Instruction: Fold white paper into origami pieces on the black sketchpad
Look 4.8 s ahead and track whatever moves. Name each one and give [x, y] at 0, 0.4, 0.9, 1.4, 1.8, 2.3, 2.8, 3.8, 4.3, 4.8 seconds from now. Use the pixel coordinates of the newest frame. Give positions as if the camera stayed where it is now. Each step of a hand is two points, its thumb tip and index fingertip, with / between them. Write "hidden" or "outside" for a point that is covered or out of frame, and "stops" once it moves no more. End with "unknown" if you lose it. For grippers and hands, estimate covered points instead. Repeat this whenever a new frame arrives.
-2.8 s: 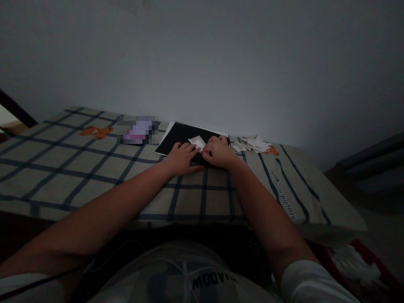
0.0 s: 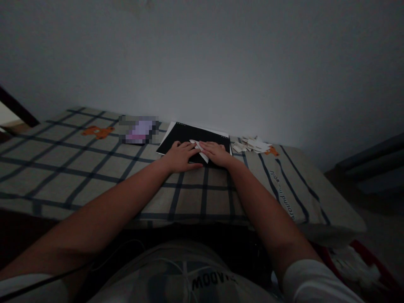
folded white origami paper: [199, 149] [199, 149] [200, 151] [199, 157] stops
left hand: [202, 166]/[202, 150] [197, 157]/[197, 148] [199, 161]/[198, 145] [197, 161]/[199, 150] [194, 155]/[196, 151] stops

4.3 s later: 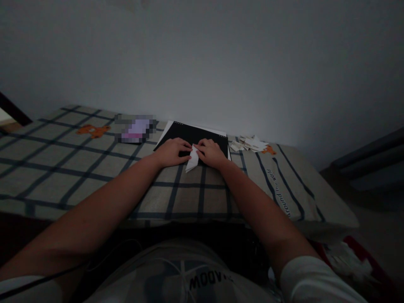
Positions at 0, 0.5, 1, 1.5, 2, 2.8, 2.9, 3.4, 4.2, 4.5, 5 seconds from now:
folded white origami paper: [193, 158] [194, 157] [194, 154] [193, 153] [193, 149] stops
left hand: [191, 157]/[193, 152] [192, 156]/[195, 154] [192, 154]/[194, 152] [192, 155]/[192, 150] [194, 154]/[193, 147] [190, 158]/[193, 146] [190, 157]/[193, 147] [190, 157]/[193, 148] [197, 145]/[197, 144] [195, 143]/[193, 144] [195, 142]/[193, 144]
right hand: [197, 152]/[193, 146] [198, 150]/[197, 151] [197, 156]/[197, 148] [197, 159]/[195, 153] [196, 154]/[195, 148] [194, 165]/[192, 155] [194, 165]/[192, 156] [195, 156]/[194, 159] [200, 138]/[201, 140] [201, 140]/[199, 142] [198, 144]/[197, 145]

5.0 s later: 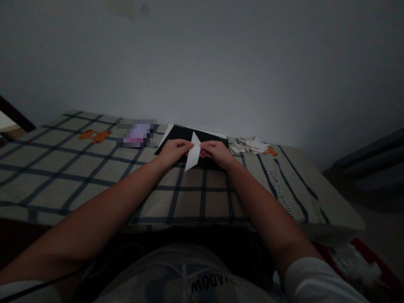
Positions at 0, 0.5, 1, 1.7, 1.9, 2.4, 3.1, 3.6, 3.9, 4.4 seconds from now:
folded white origami paper: [194, 151] [196, 148] [195, 146] [198, 140] [198, 141] [200, 141] [195, 153] [194, 159] stops
left hand: [195, 145]/[194, 147] [195, 147]/[193, 146] [195, 147]/[192, 146] [195, 150]/[194, 149] [195, 149]/[193, 149] [198, 155]/[195, 154] [196, 148]/[193, 148] [197, 148]/[194, 149] [197, 148]/[194, 150] [194, 142]/[192, 147]

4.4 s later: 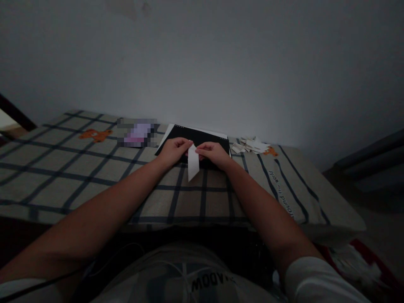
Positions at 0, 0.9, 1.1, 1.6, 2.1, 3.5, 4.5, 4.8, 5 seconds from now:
folded white origami paper: [193, 161] [200, 141] [196, 141] [194, 139] [196, 143] [195, 153] [191, 154] stops
left hand: [195, 142]/[193, 146] [192, 137]/[191, 143] [190, 133]/[193, 143] [198, 148]/[197, 136] [196, 146]/[197, 140] [191, 156]/[194, 157] [187, 151]/[188, 150] [189, 152]/[187, 151] [190, 154]/[188, 150]
right hand: [194, 152]/[195, 151] [206, 140]/[207, 141] [203, 145]/[201, 147] [197, 149]/[197, 148] [196, 150]/[196, 142] [197, 154]/[195, 150] [198, 164]/[193, 161] [196, 161]/[193, 161] [196, 168]/[192, 159]

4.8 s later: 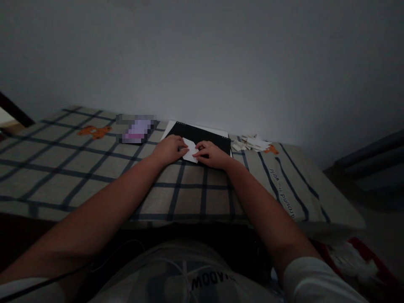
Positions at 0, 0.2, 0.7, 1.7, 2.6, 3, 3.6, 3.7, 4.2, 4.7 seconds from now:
right hand: [196, 159]/[194, 159] [196, 166]/[192, 157] [192, 163]/[191, 160] [201, 155]/[198, 150] [202, 161]/[201, 163] [198, 157]/[199, 158] [200, 155]/[195, 153] [200, 156]/[195, 153] [196, 155]/[193, 154] [199, 155]/[195, 151]

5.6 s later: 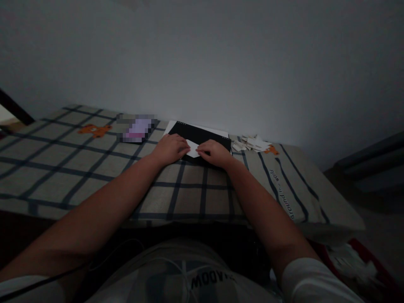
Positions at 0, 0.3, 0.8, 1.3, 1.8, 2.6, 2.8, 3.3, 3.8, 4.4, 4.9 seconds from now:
left hand: [190, 150]/[188, 150] [189, 149]/[189, 149] [189, 151]/[191, 148] [190, 152]/[191, 152] [189, 153]/[192, 152] stops
right hand: [199, 153]/[194, 154] [200, 154]/[195, 151] [202, 156]/[197, 150] [204, 152]/[200, 152] [203, 151]/[201, 153] [206, 146]/[204, 142] [202, 152]/[199, 153] [198, 153]/[199, 153] [201, 153]/[202, 154] [207, 155]/[206, 155] [199, 154]/[199, 153]

